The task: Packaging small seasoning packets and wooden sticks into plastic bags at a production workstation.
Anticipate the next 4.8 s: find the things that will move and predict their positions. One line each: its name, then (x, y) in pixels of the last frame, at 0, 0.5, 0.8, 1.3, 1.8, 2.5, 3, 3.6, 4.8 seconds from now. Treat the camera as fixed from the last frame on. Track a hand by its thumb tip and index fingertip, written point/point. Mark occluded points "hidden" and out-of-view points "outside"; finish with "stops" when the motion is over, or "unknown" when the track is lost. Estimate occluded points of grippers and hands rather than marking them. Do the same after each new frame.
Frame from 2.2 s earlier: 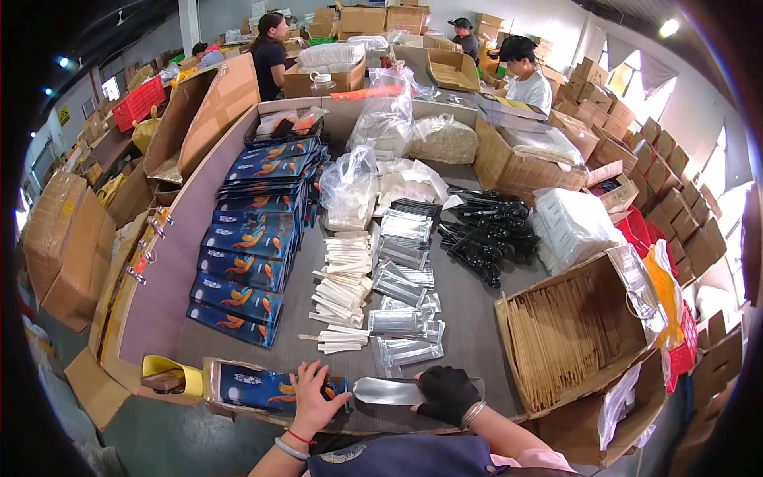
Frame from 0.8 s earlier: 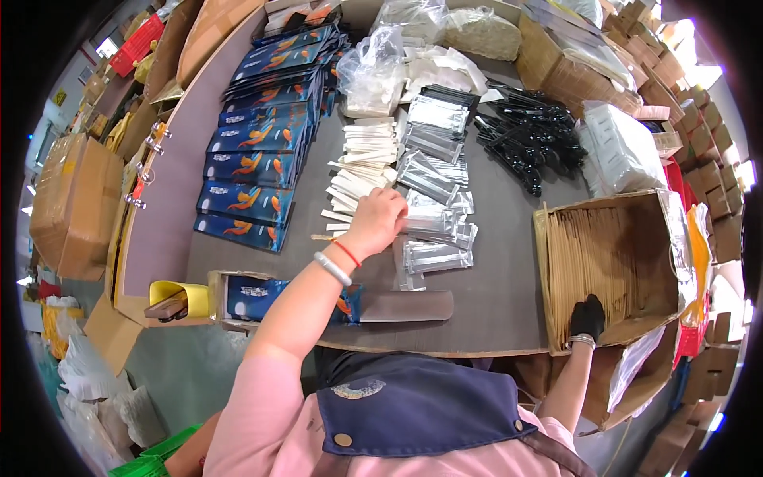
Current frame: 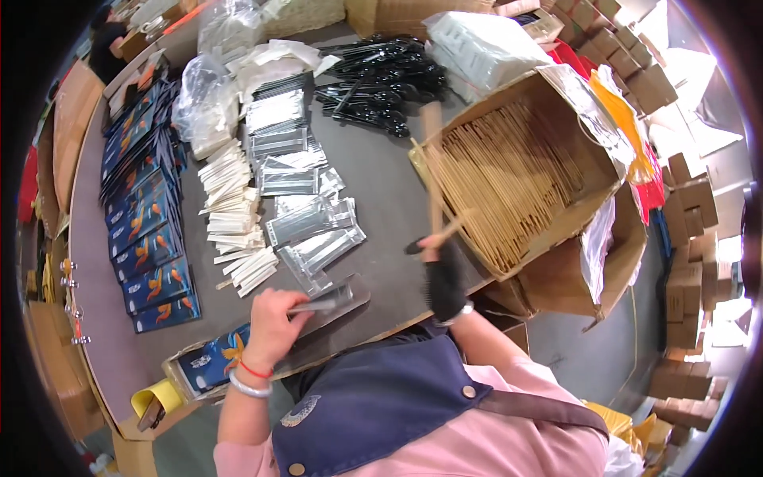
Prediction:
metal scoop guide: (324, 310) (324, 310) (324, 310) (324, 310) (353, 270) (319, 309) (325, 305) stops
blue printed bag: (227, 355) (232, 350) (237, 355) (247, 344) (163, 309) stops
blue printed bag: hidden hidden hidden hidden (236, 352) (218, 357) (201, 358) (201, 358) (233, 346)
pair of wooden chopsticks: (436, 197) (332, 296) (335, 298) hidden hidden hidden hidden hidden hidden
clear plastic packet: (322, 302) (310, 318) (310, 318) hidden hidden hidden hidden hidden hidden
small white paper packet: hidden hidden hidden hidden hidden hidden (265, 270) (304, 228) hidden
left hand: (309, 317)/(305, 304) (292, 344)/(270, 313) (296, 352)/(273, 317) (313, 333)/(302, 291) (225, 308)/(220, 288) (289, 320)/(251, 297) (261, 283)/(256, 282) (298, 240)/(289, 216) (317, 322)/(308, 284)
right hand: (428, 248)/(422, 248) (397, 279)/(385, 273) (389, 280)/(383, 274) (314, 323)/(308, 299) (363, 295)/(356, 254) (315, 337)/(300, 297) (498, 211)/(510, 201) (518, 210)/(524, 206) (315, 319)/(308, 292)

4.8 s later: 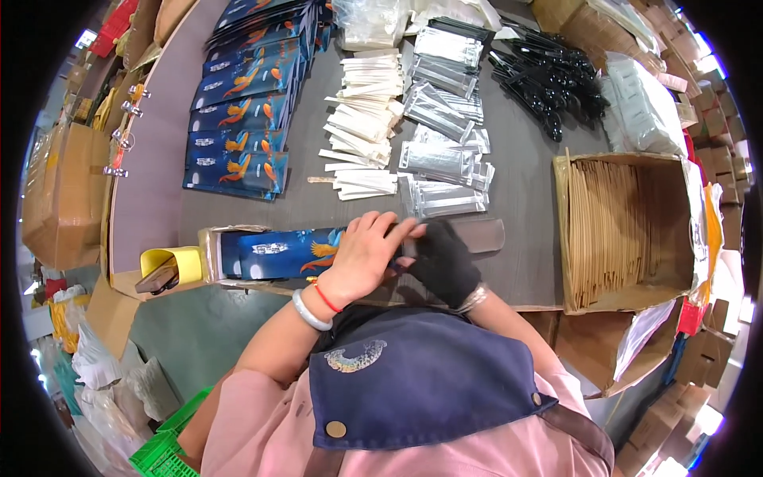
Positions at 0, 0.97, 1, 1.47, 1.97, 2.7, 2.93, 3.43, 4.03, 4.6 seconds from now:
metal scoop guide: (467, 236) (451, 255) (451, 255) (397, 254) (421, 254) (421, 254) (421, 254) (421, 254) (455, 232) (444, 257)
blue printed bag: (320, 253) (233, 177) (233, 177) (233, 177) (233, 177) (233, 177) (233, 177) (233, 177) hidden hidden
blue printed bag: hidden (288, 254) (288, 255) (290, 252) (310, 250) (310, 250) (310, 250) (314, 254) (276, 198) (226, 170)
blue printed bag: hidden hidden hidden hidden hidden hidden hidden hidden (320, 259) (291, 254)
pair of wooden chopsticks: hidden hidden hidden hidden hidden (586, 214) (495, 211) (426, 247) hidden hidden
clear plastic packet: hidden hidden hidden hidden (435, 160) (439, 167) (434, 235) (424, 256) hidden hidden
small white paper packet: hidden hidden hidden hidden (371, 185) (430, 166) (428, 235) hidden hidden hidden
left hand: (398, 264)/(415, 224) (373, 253)/(337, 207) (374, 253)/(337, 207) (367, 233)/(351, 198) (357, 187)/(354, 183) (416, 170)/(418, 151) (415, 241)/(411, 224) (391, 279)/(399, 234) (341, 227)/(352, 215) (370, 256)/(333, 208)
right hand: (402, 262)/(410, 232) (452, 278)/(460, 238) (452, 279)/(460, 239) (398, 274)/(404, 232) (586, 259)/(595, 259) (599, 258)/(602, 253) (537, 247)/(534, 233) (466, 249)/(465, 239) (453, 262)/(470, 222) (441, 278)/(451, 237)

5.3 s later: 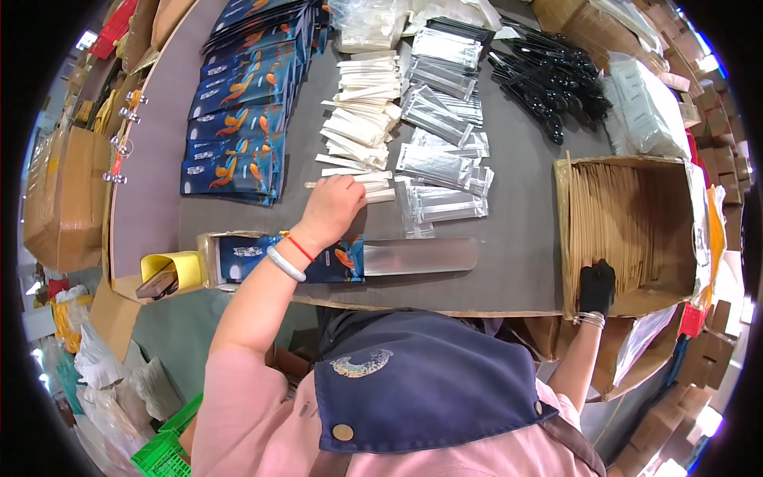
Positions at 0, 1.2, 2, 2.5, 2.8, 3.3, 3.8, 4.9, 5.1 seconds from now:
metal scoop guide: (409, 256) (409, 256) (409, 256) (426, 254) (452, 243) (415, 262) (419, 255) stops
blue printed bag: (308, 260) (308, 260) (310, 261) (300, 255) (225, 182) stops
blue printed bag: hidden hidden hidden hidden (306, 264) (288, 257) (297, 260) stops
pair of wooden chopsticks: hidden (528, 205) (418, 252) hidden hidden hidden hidden hidden hidden
clear plastic packet: (432, 165) (451, 175) (418, 262) hidden hidden hidden hidden hidden hidden
clear plastic packet: hidden hidden hidden hidden hidden hidden (437, 170) (448, 175) (427, 242)
small white paper packet: (372, 193) (434, 170) (404, 263) hidden hidden hidden hidden hidden hidden
small white paper packet: hidden hidden hidden hidden hidden hidden (366, 188) (435, 175) (422, 243)
left hand: (364, 203)/(360, 199) (418, 174)/(420, 150) (390, 284)/(396, 238) (371, 270)/(387, 254) (332, 230)/(317, 192) (368, 261)/(334, 212) (356, 199)/(353, 197) (425, 192)/(422, 176) (409, 253)/(404, 236)
right hand: (587, 260)/(595, 259) (555, 250)/(555, 241) (464, 251)/(460, 239) (435, 276)/(443, 232) (456, 269)/(474, 229) (415, 282)/(423, 241) (566, 248)/(580, 239) (581, 267)/(590, 260) (582, 266)/(590, 259)

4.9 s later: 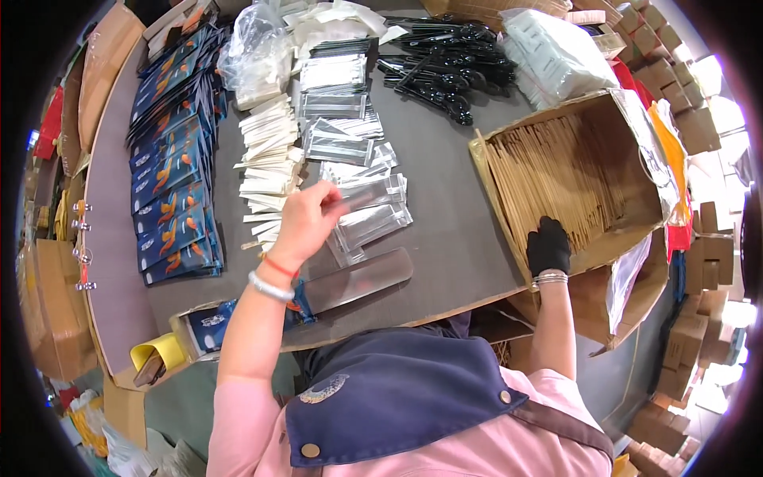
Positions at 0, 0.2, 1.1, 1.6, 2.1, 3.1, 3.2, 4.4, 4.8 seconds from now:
metal scoop guide: (352, 284) (352, 284) (352, 284) (382, 245) (382, 270) (347, 285) stops
blue printed bag: (232, 320) (232, 320) (263, 313) (203, 266) (177, 265) stops
blue printed bag: hidden hidden hidden (253, 321) (248, 315) (231, 330) (231, 330) (231, 330) (244, 321)
pair of wooden chopsticks: hidden hidden hidden hidden hidden hidden hidden (542, 172) (372, 277)
clear plastic packet: (364, 194) (364, 264) (360, 278) hidden hidden hidden hidden hidden hidden
clear plastic packet: hidden hidden hidden hidden hidden hidden hidden (350, 260) (347, 281)
small white paper packet: (352, 199) (359, 266) hidden hidden hidden hidden hidden hidden hidden
left hand: (347, 218)/(339, 204) (349, 280)/(340, 266) (340, 306)/(332, 262) (261, 273)/(263, 262) (317, 295)/(272, 264) (291, 247)/(287, 249) (288, 249)/(284, 252) (339, 268)/(331, 257) (305, 320)/(292, 284)
right hand: (535, 233)/(543, 223) (536, 232)/(543, 222) (381, 267)/(378, 253) (398, 273)/(403, 233) (392, 288)/(389, 247) (530, 196)/(552, 185) (526, 202)/(547, 189) (549, 232)/(551, 228) (429, 272)/(414, 261)

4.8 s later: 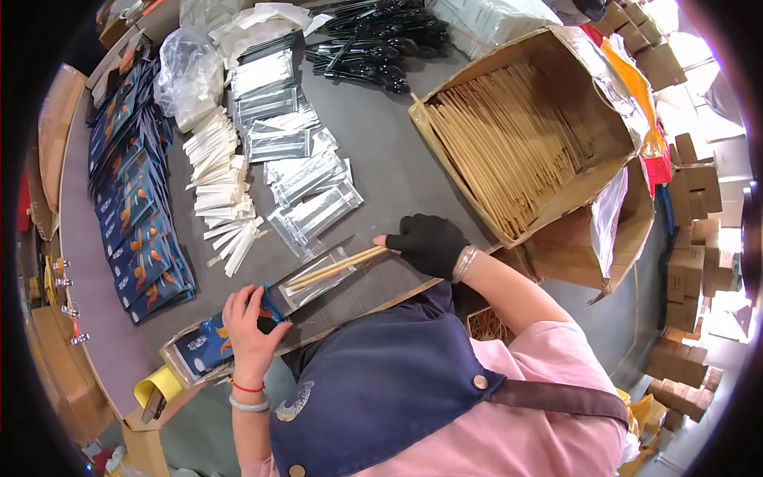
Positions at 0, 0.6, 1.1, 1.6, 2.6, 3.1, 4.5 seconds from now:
metal scoop guide: (316, 280) (316, 280) (355, 230) (347, 258) (320, 276) (320, 276) (338, 241)
blue printed bag: (224, 337) (237, 328) (154, 301) (148, 321) stops
blue printed bag: hidden hidden (234, 328) (229, 333) (228, 333) (228, 333) (200, 301)
left hand: (283, 324)/(261, 291) (305, 309)/(296, 265) (203, 290)/(200, 273) (288, 296)/(241, 276) (262, 248)/(258, 241) (324, 224)/(315, 212) (252, 292)/(253, 279)
right hand: (395, 250)/(376, 242) (313, 293)/(306, 266) (368, 262)/(365, 219) (362, 276)/(348, 237) (521, 183)/(525, 176) (521, 179)/(526, 168) (356, 267)/(346, 226)

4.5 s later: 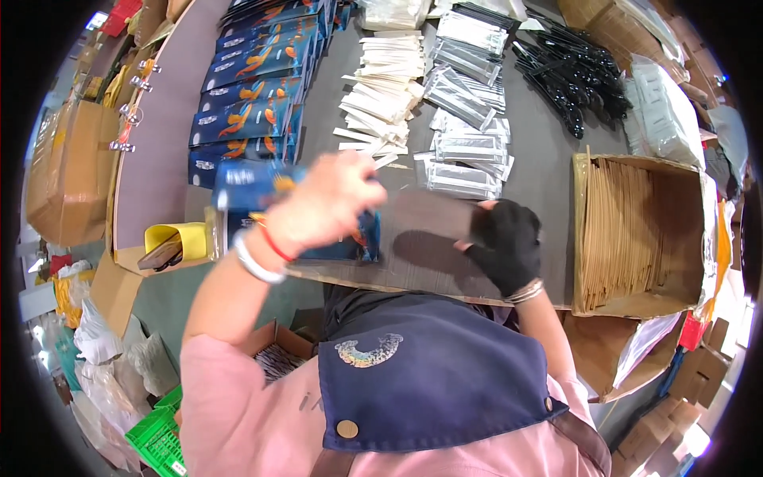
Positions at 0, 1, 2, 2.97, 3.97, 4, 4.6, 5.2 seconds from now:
metal scoop guide: (455, 217) (412, 237) (417, 238) (417, 238) (434, 234) (438, 232) (464, 237) (415, 238)
blue printed bag: (286, 187) (233, 182) (233, 182) (233, 182) (233, 182) (233, 182) hidden hidden
blue printed bag: (324, 242) (299, 235) (310, 235) (310, 235) (318, 235) (312, 232) (230, 184) (230, 184)
small white paper packet: hidden hidden (383, 165) (425, 238) hidden hidden hidden hidden
left hand: (355, 212)/(367, 200) (377, 242)/(344, 190) (374, 172)/(369, 171) (408, 245)/(413, 224) (391, 252)/(408, 238) (383, 244)/(400, 231) (378, 240)/(343, 192) (352, 169)/(345, 162)
right hand: (460, 249)/(477, 210) (408, 261)/(418, 219) (602, 248)/(612, 244) (557, 243)/(560, 231) (439, 254)/(454, 210) (443, 254)/(459, 210) (459, 262)/(476, 220) (516, 226)/(532, 203)

